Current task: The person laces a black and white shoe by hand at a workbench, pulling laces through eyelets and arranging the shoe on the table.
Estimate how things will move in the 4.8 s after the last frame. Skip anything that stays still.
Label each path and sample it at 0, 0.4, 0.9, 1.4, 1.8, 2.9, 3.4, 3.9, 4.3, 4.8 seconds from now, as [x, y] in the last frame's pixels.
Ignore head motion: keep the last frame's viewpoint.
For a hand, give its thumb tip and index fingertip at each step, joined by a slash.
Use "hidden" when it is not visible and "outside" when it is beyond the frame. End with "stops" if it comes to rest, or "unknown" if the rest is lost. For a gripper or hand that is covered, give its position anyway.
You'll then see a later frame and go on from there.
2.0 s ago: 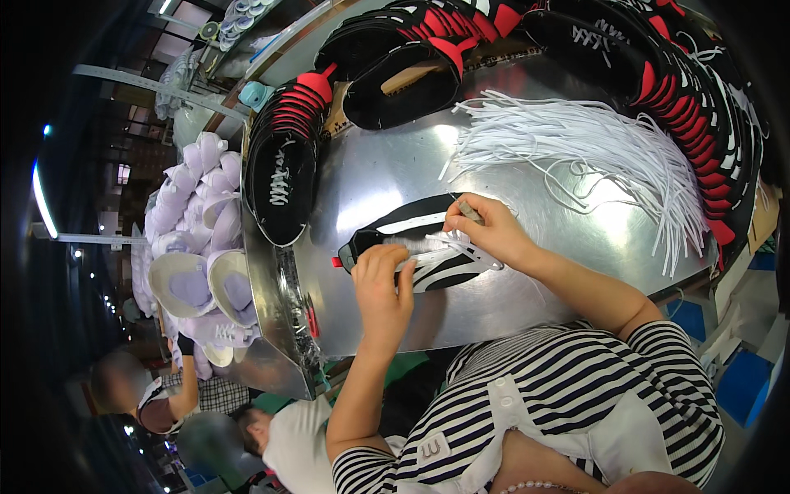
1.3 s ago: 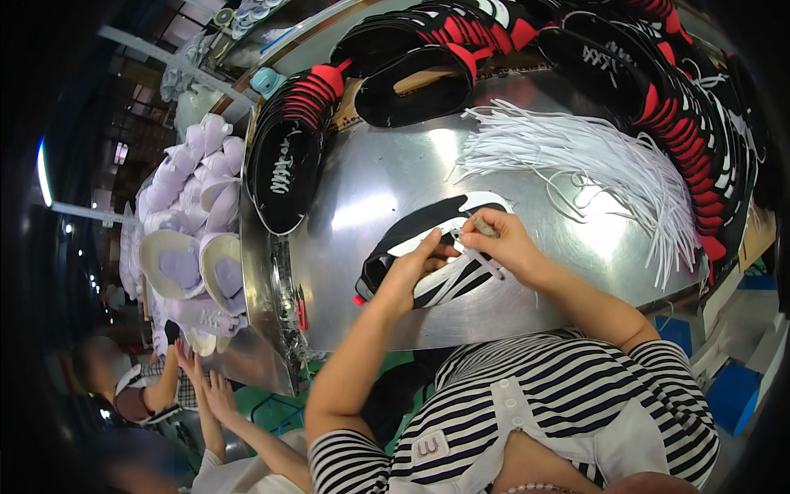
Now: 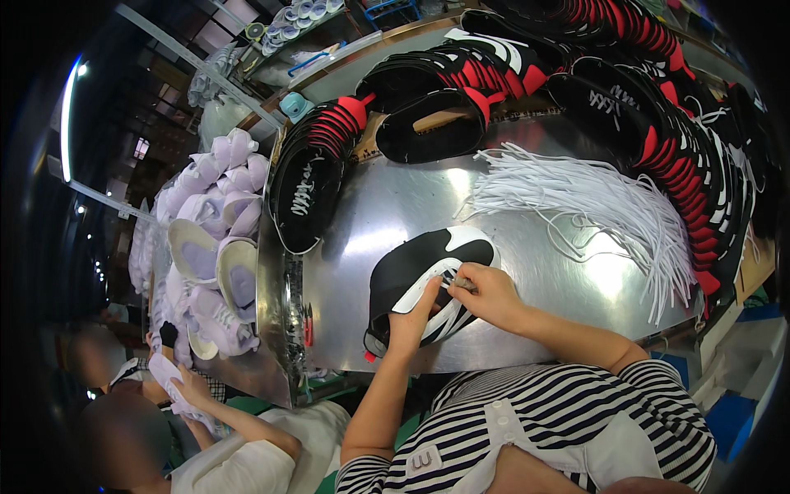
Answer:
left hand: [436, 283]/[435, 287] [431, 284]/[435, 292] [431, 292]/[435, 297] [432, 294]/[437, 300] [442, 298]/[448, 295] [445, 294]/[445, 293] [421, 330]/[417, 325] [438, 314]/[424, 309] [437, 314]/[419, 313] [446, 312]/[435, 312]
right hand: [451, 290]/[463, 287] [449, 291]/[459, 291] [446, 298]/[455, 291] [452, 290]/[452, 281] [450, 283]/[452, 278] [448, 254]/[449, 249] [440, 247]/[443, 240] [453, 288]/[451, 278] [458, 315]/[461, 305] [471, 308]/[477, 298]

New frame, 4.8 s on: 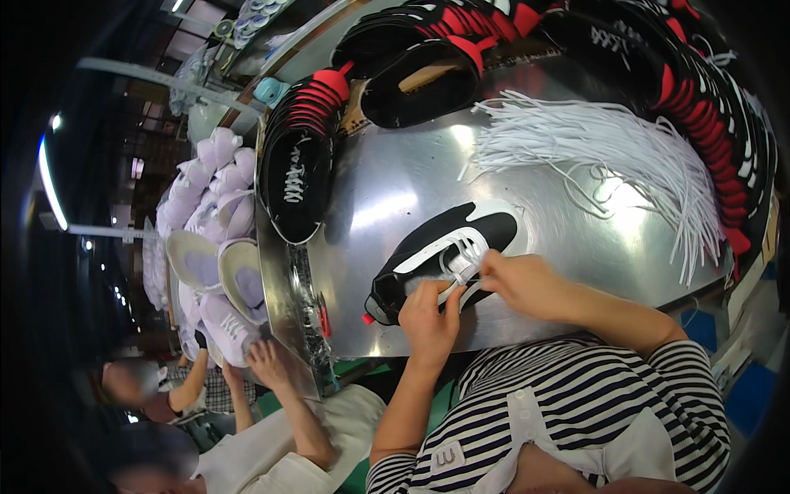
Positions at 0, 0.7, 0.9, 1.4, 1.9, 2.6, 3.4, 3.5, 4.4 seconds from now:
black and white shoe upper with red heel tab: [442, 262] [447, 268] [475, 261] [449, 273] [451, 273] [447, 271] [436, 268] [435, 263] [431, 242]
white shoelace: [465, 262] [481, 279] [511, 253] [468, 282] [471, 281] [472, 275] [458, 270] [457, 260] [446, 220]
left hand: [460, 291]/[448, 292] [473, 297]/[462, 291] [502, 291]/[490, 288] [445, 270]/[424, 257] [453, 280]/[430, 267] [444, 278]/[424, 261] [417, 283]/[401, 263] [438, 296]/[408, 272] [453, 242]/[440, 230]
right hand: [488, 284]/[493, 272] [473, 283]/[466, 271] [508, 180]/[510, 177] [444, 262]/[440, 254] [478, 270]/[481, 258] [489, 252]/[489, 241] [483, 274]/[486, 254] [491, 280]/[491, 266] [486, 308]/[479, 307]

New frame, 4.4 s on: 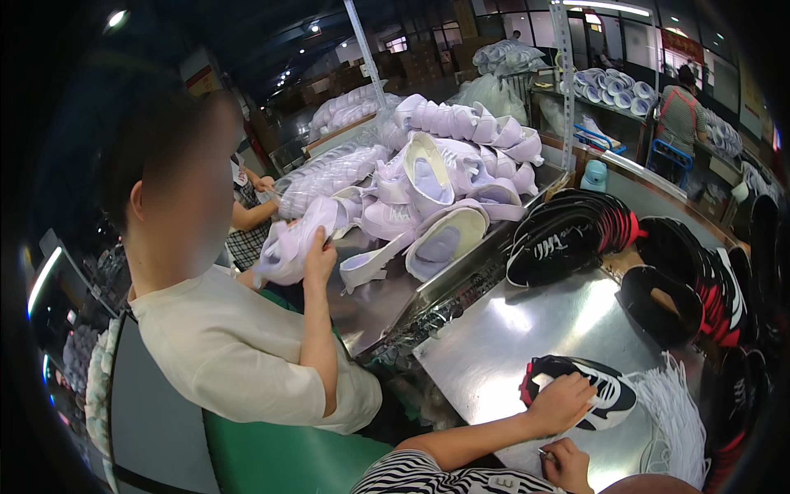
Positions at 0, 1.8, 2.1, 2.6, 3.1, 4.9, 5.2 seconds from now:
black and white shoe upper with red heel tab: [580, 390] [590, 375] [589, 395] [581, 375] [584, 382] [583, 370] [581, 371]
white shoelace: [602, 391] [614, 375] [620, 393] [609, 384] [614, 384] [607, 384] [602, 383]
left hand: [588, 405]/[593, 391] [601, 392]/[604, 381] [601, 398]/[608, 389] [598, 397]/[605, 384] [598, 408]/[605, 396] [597, 395]/[599, 384] [593, 393]/[597, 381]
right hand: [546, 457]/[545, 452] [596, 53]/[568, 67] [430, 342]/[420, 334] [601, 170]/[571, 153] [607, 343]/[602, 339] [628, 391]/[624, 378] [618, 385]/[614, 376]

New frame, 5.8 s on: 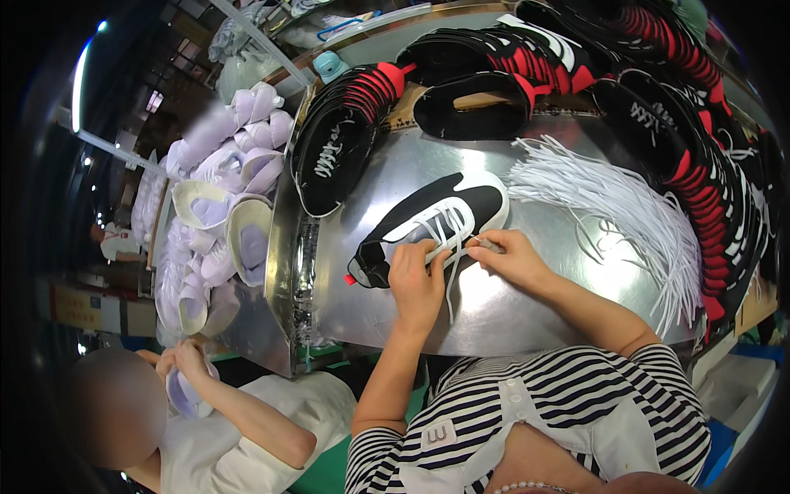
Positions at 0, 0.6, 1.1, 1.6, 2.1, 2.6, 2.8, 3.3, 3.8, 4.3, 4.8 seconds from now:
black and white shoe upper with red heel tab: [430, 231] [438, 252] [432, 250] [440, 247] [439, 250] [440, 250] [438, 259] [432, 260] [442, 255] [446, 257] [446, 236]
white shoelace: [449, 231] [460, 247] [446, 249] [459, 249] [463, 242] [462, 245] [460, 250] [456, 258] [472, 257] [480, 260] [477, 218]
left hand: [445, 252]/[432, 247] [449, 266]/[439, 259] [451, 276]/[441, 256] [469, 277]/[454, 258] [463, 266]/[447, 258] [463, 269]/[450, 267] [464, 272]/[454, 270] [456, 284]/[449, 290] [469, 271]/[462, 270] [474, 274]/[465, 273] [477, 244]/[467, 242]
right hand: [469, 249]/[469, 251] [482, 311]/[478, 308] [458, 249]/[461, 242] [469, 251]/[467, 241] [481, 262]/[484, 252] [482, 268]/[487, 266] [472, 269]/[478, 265] [488, 235]/[482, 225] [477, 247]/[480, 240] [483, 255]/[480, 248] [468, 194]/[472, 190]

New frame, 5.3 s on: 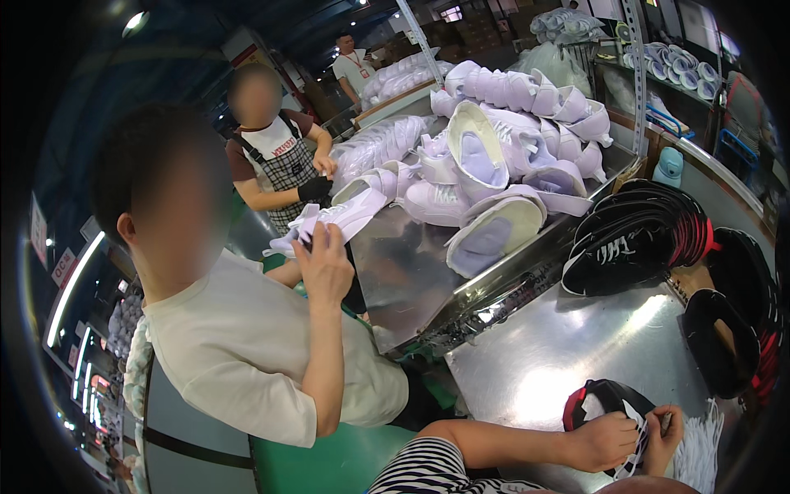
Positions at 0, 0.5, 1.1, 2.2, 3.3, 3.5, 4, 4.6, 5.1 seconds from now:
black and white shoe upper with red heel tab: [611, 422] [609, 426] [632, 428] [615, 427] [607, 429] [613, 426] [599, 424] [600, 427] [609, 435]
white shoelace: [637, 438] [633, 446] [640, 450] [621, 446] [600, 451] [616, 452] [613, 443] [620, 438] [616, 447]
left hand: [620, 460]/[624, 452] [621, 461]/[621, 454] [608, 463]/[612, 455] [618, 427]/[622, 404] [604, 428]/[611, 416] [607, 423]/[612, 407] [607, 427]/[617, 393] [611, 439]/[631, 403] [611, 422]/[623, 401]

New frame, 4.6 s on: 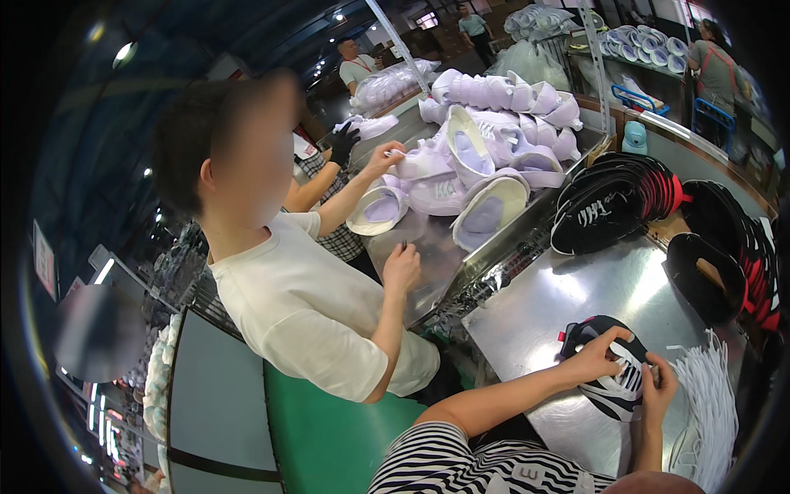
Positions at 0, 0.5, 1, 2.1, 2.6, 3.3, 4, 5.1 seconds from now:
black and white shoe upper with red heel tab: [607, 364] [615, 365] [621, 365] [618, 355] [619, 356] [622, 357] [613, 365] [573, 228]
white shoelace: [628, 373] [624, 373] [630, 381] [630, 363] [630, 364] [630, 369] [629, 373] [571, 227]
left hand: [619, 371]/[630, 338] [615, 356]/[622, 337] [621, 354]/[624, 339] [604, 378]/[608, 359] [604, 381]/[603, 367] [604, 385]/[608, 371] [589, 394]/[581, 383] [620, 238]/[614, 226]
right hand: [645, 368]/[648, 360] [616, 388]/[617, 380] [622, 404]/[621, 400] [629, 373]/[627, 377] [623, 371]/[619, 373] [615, 393]/[620, 393] [654, 353]/[657, 347] [646, 370]/[646, 364]

